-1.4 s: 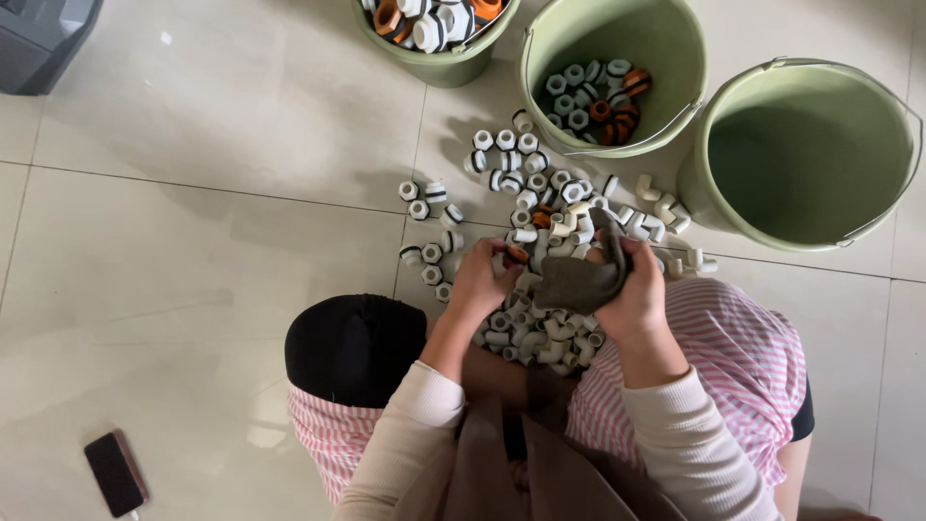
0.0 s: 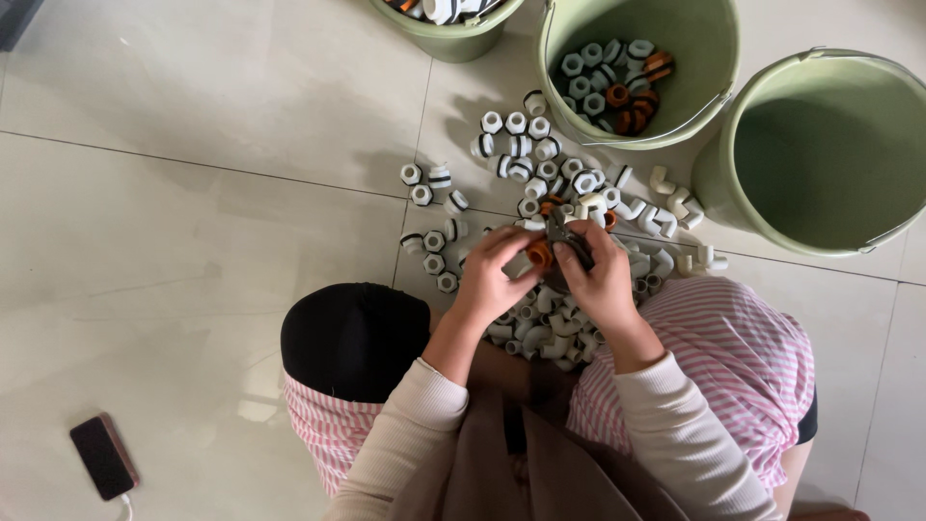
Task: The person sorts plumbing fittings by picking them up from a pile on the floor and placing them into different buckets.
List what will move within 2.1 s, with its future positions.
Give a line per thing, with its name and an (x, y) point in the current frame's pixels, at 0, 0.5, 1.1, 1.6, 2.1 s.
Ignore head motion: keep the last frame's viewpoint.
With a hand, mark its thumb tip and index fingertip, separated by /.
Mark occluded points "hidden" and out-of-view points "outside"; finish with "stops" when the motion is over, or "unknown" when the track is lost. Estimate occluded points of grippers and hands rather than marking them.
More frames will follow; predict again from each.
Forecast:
left hand: (547, 257)/(545, 231) (552, 268)/(550, 245) (530, 248)/(534, 217) (545, 262)/(547, 225) (533, 252)/(532, 220)

